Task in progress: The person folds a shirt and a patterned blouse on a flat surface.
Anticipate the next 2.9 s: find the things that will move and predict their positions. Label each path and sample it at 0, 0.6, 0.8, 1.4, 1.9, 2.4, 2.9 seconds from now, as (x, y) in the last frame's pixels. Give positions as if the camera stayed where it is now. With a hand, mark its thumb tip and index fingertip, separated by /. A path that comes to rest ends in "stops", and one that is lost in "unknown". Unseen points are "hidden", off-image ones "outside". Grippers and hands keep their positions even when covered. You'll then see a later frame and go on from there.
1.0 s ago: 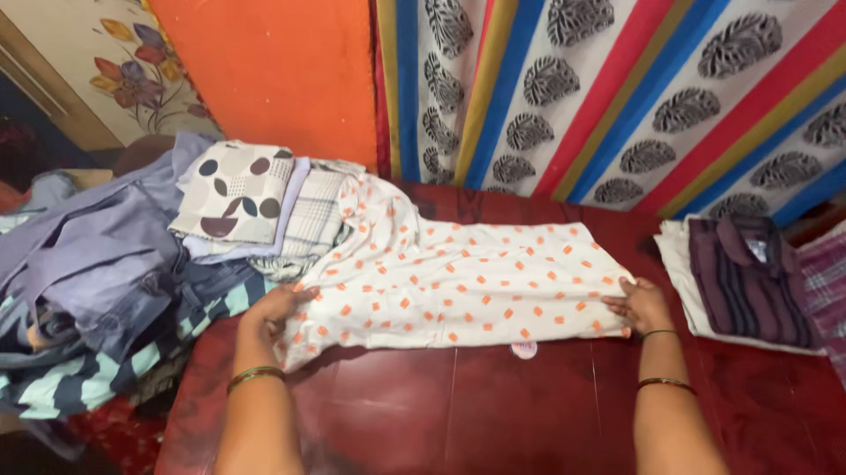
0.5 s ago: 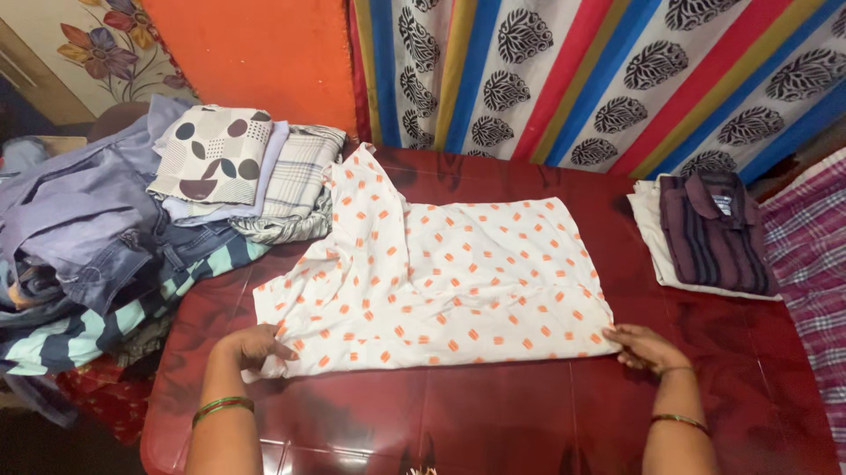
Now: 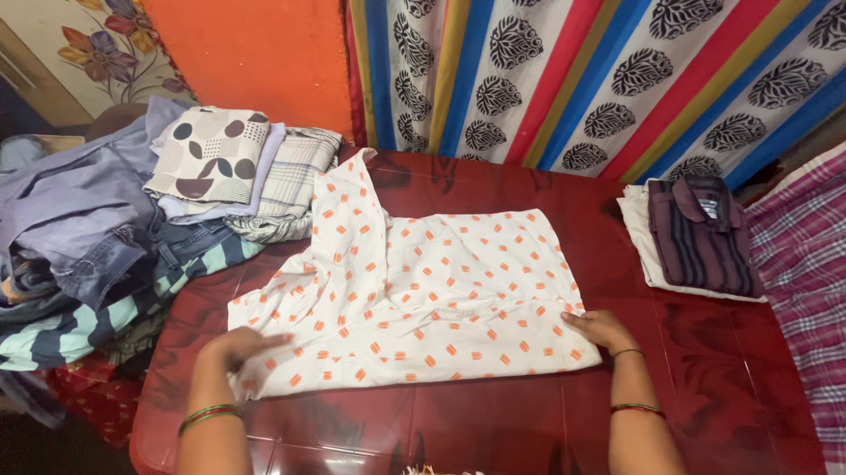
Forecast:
left hand: (285, 342)/(264, 356) (286, 321)/(269, 319) (394, 336)/(391, 325) (411, 344)/(379, 301) (398, 336)/(380, 302) (399, 338)/(387, 306) (415, 325)/(403, 295)
right hand: (562, 318)/(574, 331) (571, 312)/(587, 307) (576, 305)/(582, 321) (553, 311)/(570, 292) (493, 341)/(513, 307) (515, 295)/(541, 273) (513, 250)/(523, 223)

